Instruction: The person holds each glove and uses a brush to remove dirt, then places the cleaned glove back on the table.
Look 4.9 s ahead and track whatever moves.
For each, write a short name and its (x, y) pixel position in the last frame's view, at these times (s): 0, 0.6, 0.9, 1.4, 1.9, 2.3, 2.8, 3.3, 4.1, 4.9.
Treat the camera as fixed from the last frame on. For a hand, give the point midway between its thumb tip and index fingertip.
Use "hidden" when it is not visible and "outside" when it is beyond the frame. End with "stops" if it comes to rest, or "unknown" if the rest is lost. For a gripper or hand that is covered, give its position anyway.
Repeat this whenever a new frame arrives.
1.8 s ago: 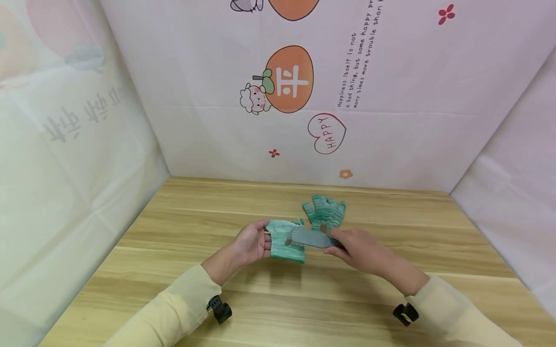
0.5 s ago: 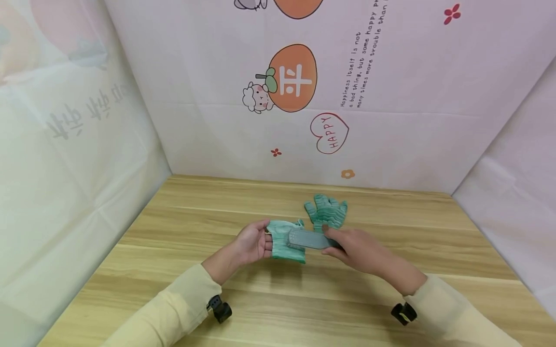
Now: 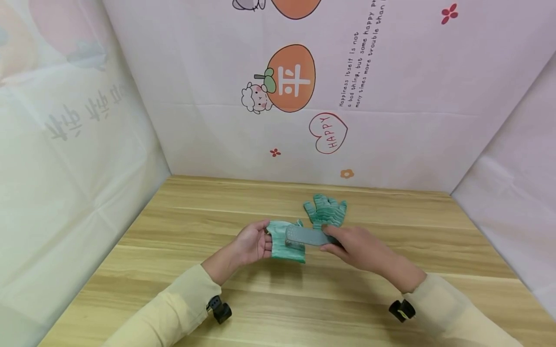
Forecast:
left hand: (279, 225) (280, 224) (281, 224) (279, 223) (278, 224) (284, 228) (283, 227) (282, 227) (284, 229) (291, 232)
right hand: (327, 244) (327, 251) (333, 253) (334, 253) (336, 250) (328, 244) (333, 244) (332, 246) (334, 248) (323, 251)

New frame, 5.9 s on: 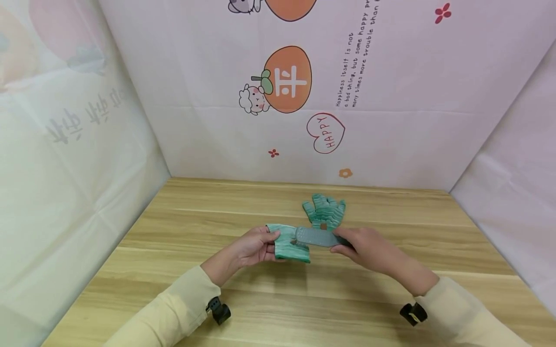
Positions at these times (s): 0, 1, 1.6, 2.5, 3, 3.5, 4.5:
green knit glove: (290, 243) (292, 247) (292, 253) (293, 249) (292, 254) (292, 251) (291, 248)
gray cleaning brush: (322, 238) (319, 240) (308, 244) (318, 238) (310, 242) (311, 240) (319, 237)
right hand: (338, 247) (335, 249) (326, 249) (334, 248) (326, 250) (326, 248) (335, 246)

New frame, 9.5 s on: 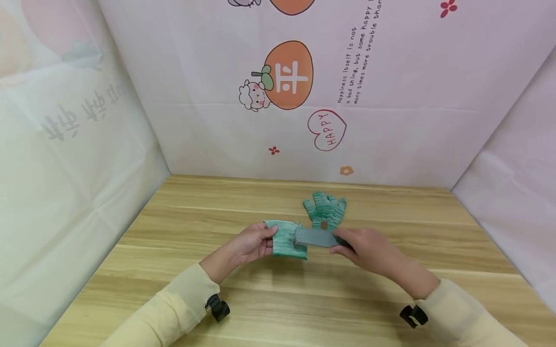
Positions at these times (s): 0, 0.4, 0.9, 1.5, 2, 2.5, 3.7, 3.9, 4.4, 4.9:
green knit glove: (288, 240) (293, 247) (290, 244) (294, 251) (289, 246) (288, 245) (292, 251) (294, 254) (291, 246) (292, 246)
gray cleaning brush: (321, 238) (310, 237) (318, 234) (311, 242) (317, 238) (318, 244) (313, 243) (309, 243) (322, 241) (319, 239)
left hand: (287, 229) (291, 232) (287, 234) (291, 237) (286, 235) (288, 235) (292, 238) (292, 240) (289, 236) (289, 236)
right hand: (339, 248) (327, 244) (334, 243) (328, 247) (334, 247) (335, 249) (330, 249) (327, 248) (340, 251) (338, 249)

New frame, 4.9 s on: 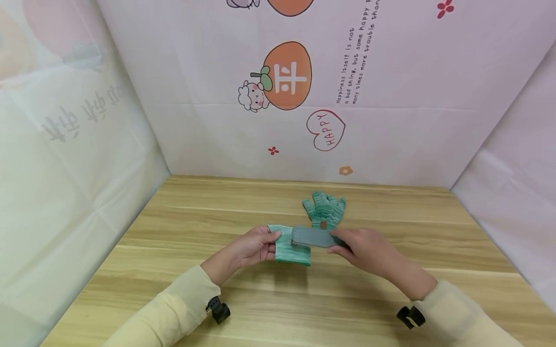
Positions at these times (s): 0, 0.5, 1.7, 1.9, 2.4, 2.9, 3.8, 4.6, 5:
green knit glove: (291, 246) (286, 241) (287, 238) (293, 242) (288, 240) (282, 226) (278, 223) (273, 214) (273, 201)
gray cleaning brush: (318, 238) (320, 239) (318, 236) (311, 231) (307, 232) (311, 229) (322, 233) (333, 235) (334, 234)
left hand: (288, 236) (284, 233) (285, 228) (290, 231) (284, 227) (282, 216) (275, 215) (270, 206) (270, 194)
right hand: (337, 248) (338, 250) (335, 246) (327, 239) (322, 240) (327, 237) (338, 244) (350, 244) (351, 246)

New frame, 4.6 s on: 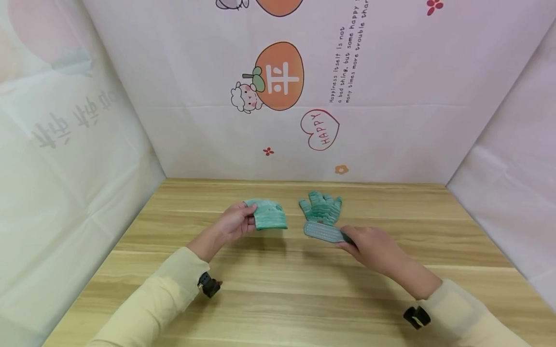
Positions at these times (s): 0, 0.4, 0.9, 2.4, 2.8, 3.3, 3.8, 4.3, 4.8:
green knit glove: (268, 215) (268, 202) (272, 194) (262, 209) (262, 210) (261, 212) (261, 212) stops
gray cleaning brush: (329, 234) (330, 234) (333, 234) (333, 240) (333, 240) (333, 240) (335, 240) (338, 239) (343, 238)
left hand: (265, 207) (265, 195) (271, 187) (262, 204) (260, 208) (256, 211) (254, 209) (263, 204) (287, 202)
right hand: (346, 244) (347, 245) (350, 246) (350, 249) (350, 250) (350, 250) (353, 250) (356, 249) (362, 250)

